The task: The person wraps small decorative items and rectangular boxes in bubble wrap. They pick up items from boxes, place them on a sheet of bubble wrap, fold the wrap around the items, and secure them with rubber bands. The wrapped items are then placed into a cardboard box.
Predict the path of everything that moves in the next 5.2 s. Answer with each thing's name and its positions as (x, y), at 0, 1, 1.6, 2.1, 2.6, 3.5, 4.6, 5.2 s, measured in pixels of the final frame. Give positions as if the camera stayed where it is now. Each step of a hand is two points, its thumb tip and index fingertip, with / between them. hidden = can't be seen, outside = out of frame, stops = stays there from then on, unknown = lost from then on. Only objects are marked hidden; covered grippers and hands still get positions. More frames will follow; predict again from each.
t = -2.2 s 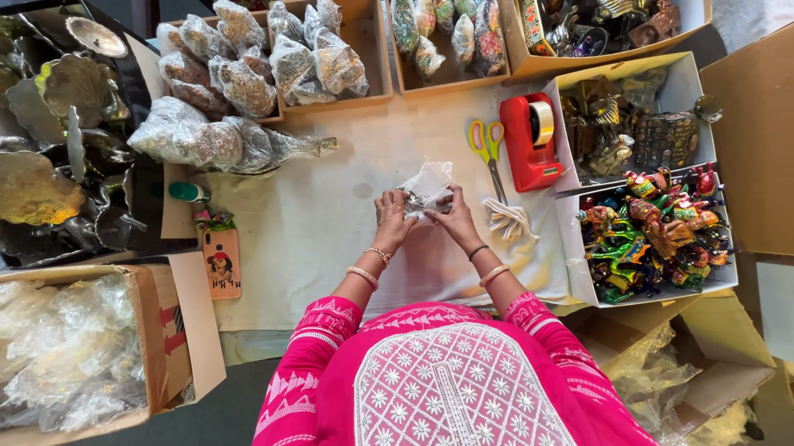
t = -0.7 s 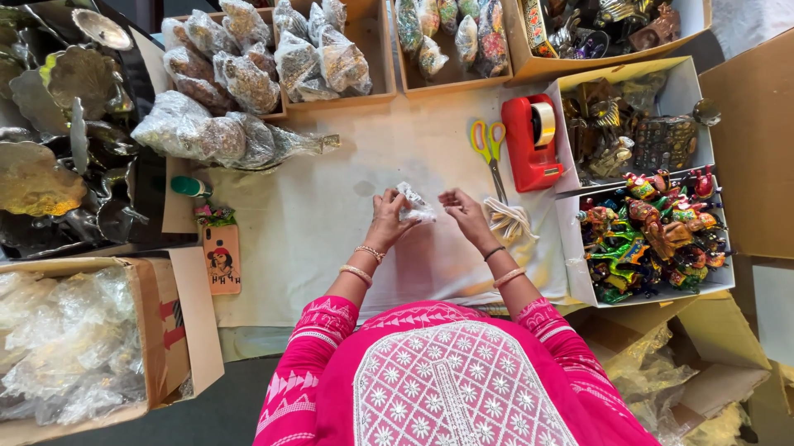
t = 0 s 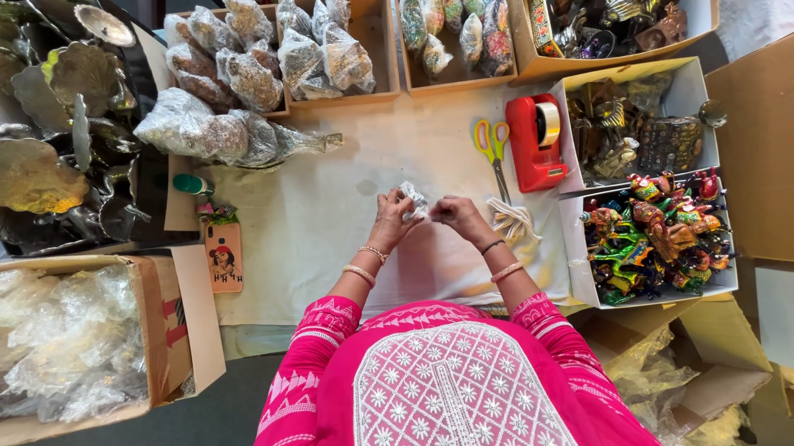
left hand: (420, 220)/(411, 210) (415, 218)/(414, 208) (395, 195)/(415, 182) (415, 215)/(412, 210) (391, 222)/(397, 212) (418, 226)/(418, 222) (420, 222)/(417, 219) (418, 244)/(425, 219)
right hand: (432, 220)/(431, 213) (419, 222)/(417, 206) (420, 215)/(420, 215) (421, 213)/(422, 210) (421, 212)/(416, 207) (423, 211)/(418, 207) (424, 207)/(424, 201) (423, 207)/(424, 200)

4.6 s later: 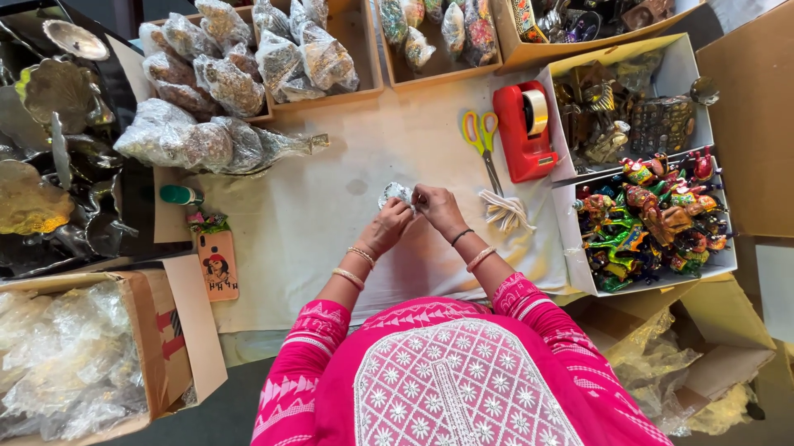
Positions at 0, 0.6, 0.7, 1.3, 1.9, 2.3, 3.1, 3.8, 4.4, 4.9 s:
left hand: (414, 219)/(411, 216) (413, 240)/(419, 215) (409, 235)/(416, 217) (409, 225)/(413, 218) stops
right hand: (418, 203)/(417, 197) (416, 203)/(417, 196) (417, 204)/(418, 197) (416, 209)/(414, 199) (444, 205)/(442, 191) (577, 156)/(574, 151) (557, 162)/(557, 165) (512, 195)/(515, 196) (413, 205)/(418, 205) (414, 208)/(418, 200)

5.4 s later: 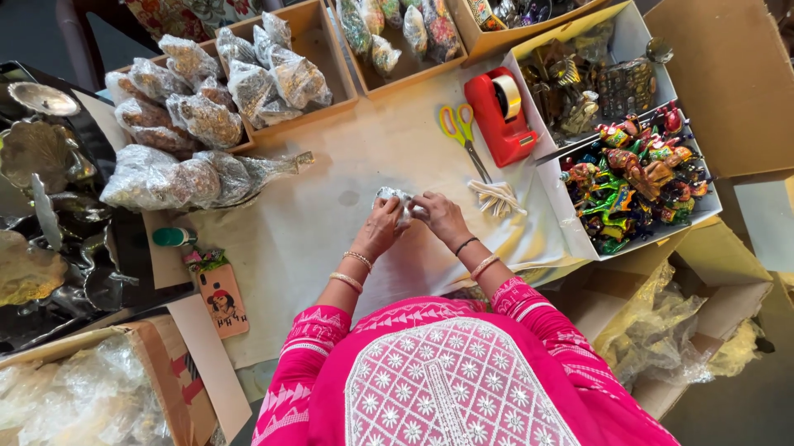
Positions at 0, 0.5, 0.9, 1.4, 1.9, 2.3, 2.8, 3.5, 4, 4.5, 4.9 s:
left hand: (408, 225)/(406, 206) (407, 228)/(406, 207) (405, 226)/(404, 206) (392, 220)/(398, 205) (405, 233)/(408, 208) stops
right hand: (412, 214)/(414, 206) (413, 217)/(412, 209) (416, 218)/(410, 203) (416, 225)/(409, 209) (410, 223)/(409, 207) (415, 224)/(413, 207) (537, 143)/(533, 137) (527, 130)/(532, 130) (534, 142)/(542, 137) (528, 152)/(530, 156) (444, 215)/(448, 212)

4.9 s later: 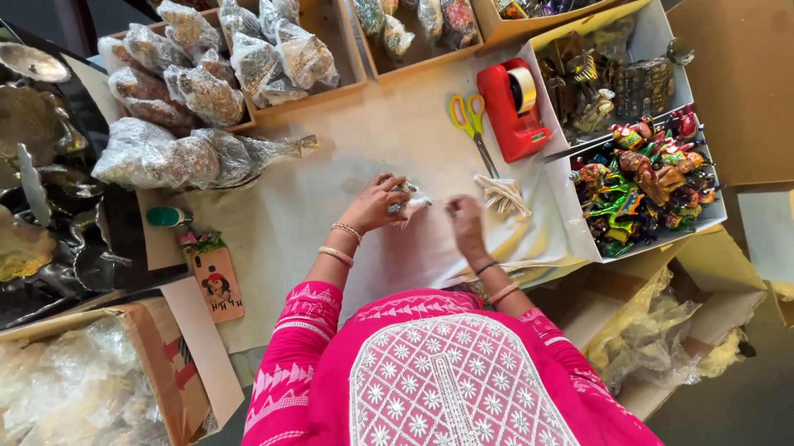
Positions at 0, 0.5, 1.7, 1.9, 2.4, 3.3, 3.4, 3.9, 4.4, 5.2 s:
small metallic ornament in bubble wrap: (406, 201) (403, 205) (404, 206) (400, 206) (397, 208) (394, 200) (393, 207) (369, 213) (284, 193) (225, 157)
left hand: (403, 222)/(408, 199) (397, 222)/(405, 200) (391, 211)/(401, 196) (387, 205)/(397, 189) (389, 198)/(399, 187) (390, 213)/(388, 195) (389, 218)/(385, 196) (369, 228)/(367, 203) (298, 204)/(280, 189) (236, 156)/(211, 158)
right hand: (445, 207)/(449, 205) (406, 215)/(408, 210) (412, 216)/(420, 201) (436, 208)/(435, 197) (409, 220)/(399, 201) (406, 218)/(398, 196) (406, 227)/(399, 206) (385, 228)/(377, 199) (410, 209)/(406, 189) (410, 211)/(405, 192)

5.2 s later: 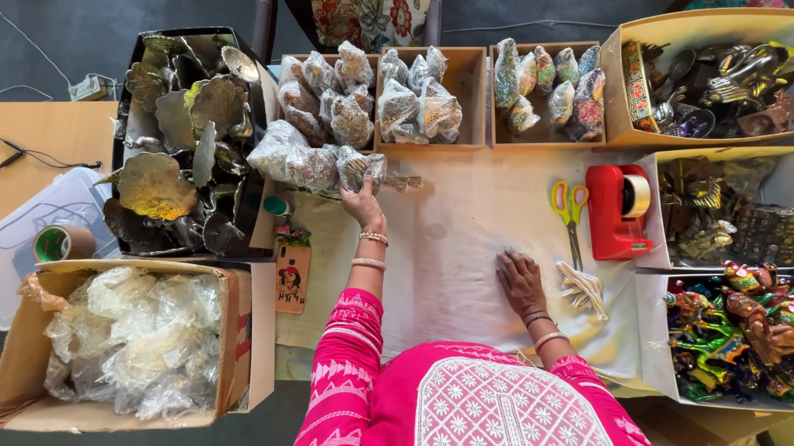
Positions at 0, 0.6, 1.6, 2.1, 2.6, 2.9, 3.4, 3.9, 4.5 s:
left hand: (369, 173)/(348, 168) (368, 182)/(336, 178) (367, 186)/(340, 186) (375, 183)/(338, 182) (379, 182)/(342, 166) (382, 184)/(343, 169) (384, 184)/(349, 163) (383, 187)/(345, 168) (419, 256)/(403, 233)

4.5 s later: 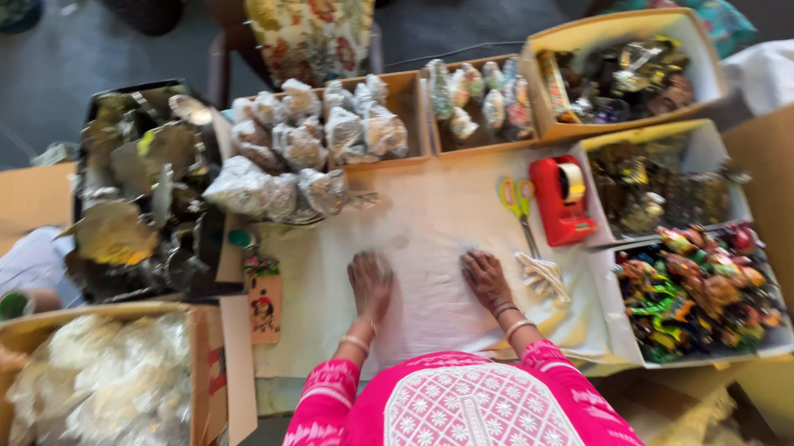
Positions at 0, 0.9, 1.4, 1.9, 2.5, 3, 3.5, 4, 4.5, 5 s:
small clear bubble wrap piece: hidden hidden hidden (191, 328) (184, 306) (237, 281) (233, 282) (242, 288) (353, 263) (447, 236)
whitish bubble wrap sheet: hidden hidden hidden (192, 361) (189, 347) (208, 360) (203, 333) (222, 318) (319, 284) (410, 248)
left hand: (390, 270)/(371, 250) (383, 380)/(394, 356) (283, 349)/(276, 343) (185, 386)/(152, 362) (189, 364)/(169, 348) (206, 379)/(183, 366) (196, 356)/(186, 359) (213, 372)/(192, 363) (308, 313)/(292, 297) (215, 308)/(194, 312)
right hand: (464, 271)/(463, 255) (511, 330)/(509, 313) (516, 266)/(520, 247) (480, 249)/(478, 238) (277, 318)/(247, 284) (254, 286)/(242, 277) (270, 292)/(226, 283) (234, 312)/(232, 292) (342, 278)/(335, 253) (442, 235)/(442, 237)

